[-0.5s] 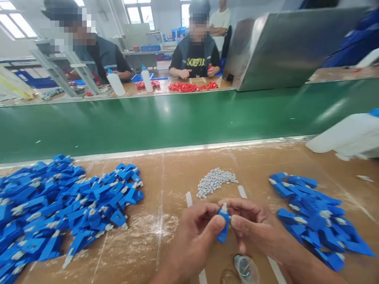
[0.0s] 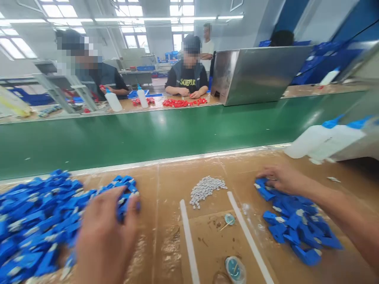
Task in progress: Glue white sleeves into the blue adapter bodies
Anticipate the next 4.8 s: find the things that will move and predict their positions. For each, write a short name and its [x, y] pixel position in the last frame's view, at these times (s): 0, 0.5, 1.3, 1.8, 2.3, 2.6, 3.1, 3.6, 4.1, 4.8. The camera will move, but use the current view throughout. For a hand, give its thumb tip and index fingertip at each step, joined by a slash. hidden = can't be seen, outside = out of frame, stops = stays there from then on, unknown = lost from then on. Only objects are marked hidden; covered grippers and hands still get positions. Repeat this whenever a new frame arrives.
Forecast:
blue adapter body with white tip: [264, 189] [253, 210] [209, 212] [209, 214] [212, 218] [212, 216] [212, 216] [213, 218] [212, 217] [200, 209]
wooden glue toothpick: [236, 268] [237, 267] [238, 266] [236, 271] [237, 235] [219, 202] [214, 201] [212, 205] [238, 263] [232, 260]
left hand: [147, 201]/[144, 191] [249, 222]/[245, 195] [216, 204]/[212, 211] [214, 206]/[213, 212] [212, 206]/[215, 215] [212, 205]/[216, 216] [211, 205]/[217, 217] [212, 208]/[218, 218] [215, 210]/[216, 218] [200, 201]/[204, 208]
right hand: [260, 167]/[262, 171] [251, 215]/[241, 201] [238, 254]/[249, 269] [239, 267]/[241, 277] [240, 224]/[241, 238] [227, 200]/[224, 208] [221, 201]/[219, 210] [221, 208]/[217, 214] [251, 261]/[245, 269] [221, 188]/[222, 193]

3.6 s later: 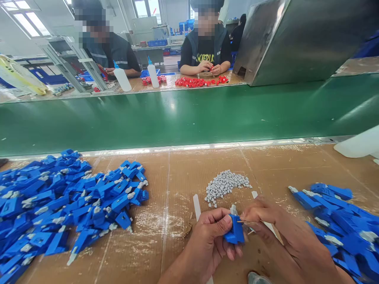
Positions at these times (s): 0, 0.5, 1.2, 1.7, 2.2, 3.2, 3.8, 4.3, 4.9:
blue adapter body with white tip: [235, 228] [235, 226] [220, 215] [224, 220] [224, 216] [226, 221] [233, 229] [233, 226] [230, 226]
wooden glue toothpick: [243, 221] outside outside stops
small white sleeve: hidden hidden hidden [246, 201] [260, 212] [259, 217] [252, 219] [242, 220] [235, 220]
left hand: [234, 214]/[238, 225] [241, 220]/[237, 226] [220, 206]/[221, 211] [222, 208]/[226, 215] [222, 204]/[225, 212] [224, 207]/[227, 218] [229, 215]/[236, 223] [230, 219]/[237, 221] [229, 221]/[233, 220]
right hand: [250, 221]/[243, 227] outside [239, 184]/[240, 190] [245, 200]/[236, 197] [259, 211]/[251, 207] [259, 212]/[255, 219] [252, 215]/[250, 227] [240, 217]/[243, 232] [234, 219]/[236, 231]

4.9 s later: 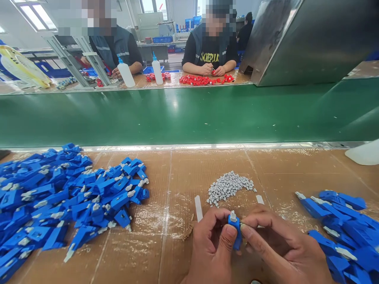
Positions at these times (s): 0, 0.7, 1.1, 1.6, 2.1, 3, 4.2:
blue adapter body with white tip: [235, 231] [247, 252] [244, 252] [149, 195] hidden hidden hidden
wooden glue toothpick: outside outside outside outside outside outside [262, 224]
small white sleeve: [241, 226] [256, 244] [252, 244] hidden hidden hidden hidden
blue adapter body with white tip: [311, 206] [311, 206] [311, 206] [316, 203] [290, 208] [233, 219] [240, 231]
left hand: [234, 226]/[237, 225] [249, 244]/[243, 247] [246, 239]/[244, 248] [159, 198]/[158, 191] [147, 225]/[154, 216] [242, 212]/[240, 212] [246, 221]/[245, 230]
right hand: [240, 225]/[241, 238] [258, 245]/[234, 234] [253, 245]/[241, 245] [301, 205]/[295, 200] unknown

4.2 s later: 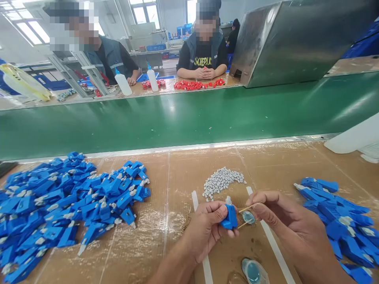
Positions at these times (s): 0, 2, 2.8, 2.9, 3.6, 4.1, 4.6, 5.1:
wooden glue toothpick: [246, 208] [257, 278] hidden hidden hidden hidden hidden hidden
blue adapter body with white tip: [229, 216] [216, 210] [217, 212] [218, 210] [218, 206] [219, 209] [219, 209] [221, 212]
left hand: [232, 206]/[234, 216] [219, 201]/[224, 202] [219, 200]/[228, 207] [219, 200]/[229, 207] [219, 199]/[229, 207] [220, 202]/[232, 212] [217, 203]/[231, 210] [217, 204]/[232, 210]
right hand: [253, 202]/[251, 209] [256, 191]/[256, 194] [244, 207]/[242, 210] [245, 210]/[239, 212] [239, 213]/[235, 218] [239, 210]/[234, 214] [242, 213]/[242, 221] [239, 212]/[240, 222]

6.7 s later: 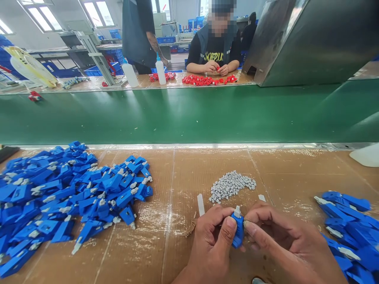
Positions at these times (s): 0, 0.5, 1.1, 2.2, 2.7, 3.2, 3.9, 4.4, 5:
blue adapter body with white tip: [237, 230] [238, 232] [249, 247] [245, 281] [119, 222] hidden hidden hidden hidden
small white sleeve: [245, 224] [245, 227] [258, 241] hidden hidden hidden hidden hidden hidden
blue adapter body with white tip: hidden hidden hidden outside hidden hidden outside [262, 262] [251, 263]
left hand: [236, 216]/[244, 238] [238, 228]/[249, 228] [246, 235]/[260, 248] [248, 263]/[245, 271] [139, 206]/[132, 186] outside/[346, 271] [257, 217]/[248, 221] [245, 216]/[239, 218] [241, 215]/[237, 218]
right hand: [242, 220]/[244, 237] [243, 227]/[244, 240] [261, 241]/[237, 221] outside/[256, 246] unknown

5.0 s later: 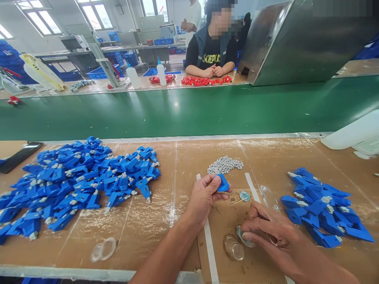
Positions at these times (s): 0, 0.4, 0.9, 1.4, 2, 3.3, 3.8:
wooden glue toothpick: hidden hidden [256, 208] [236, 176] [234, 175] [246, 225] hidden
blue adapter body with white tip: [222, 183] [221, 183] [225, 183] [226, 175] [225, 175] [220, 169] [218, 165]
left hand: [224, 174]/[225, 183] [223, 175]/[224, 184] [228, 179]/[229, 188] [228, 178]/[233, 191] [229, 177]/[237, 191] [219, 174]/[223, 178] [218, 174]/[225, 181]
right hand: [246, 227]/[245, 238] [256, 229]/[249, 237] [260, 198]/[260, 209] [245, 176]/[239, 180] [244, 176]/[237, 179] [255, 174]/[246, 174] [242, 167]/[244, 174]

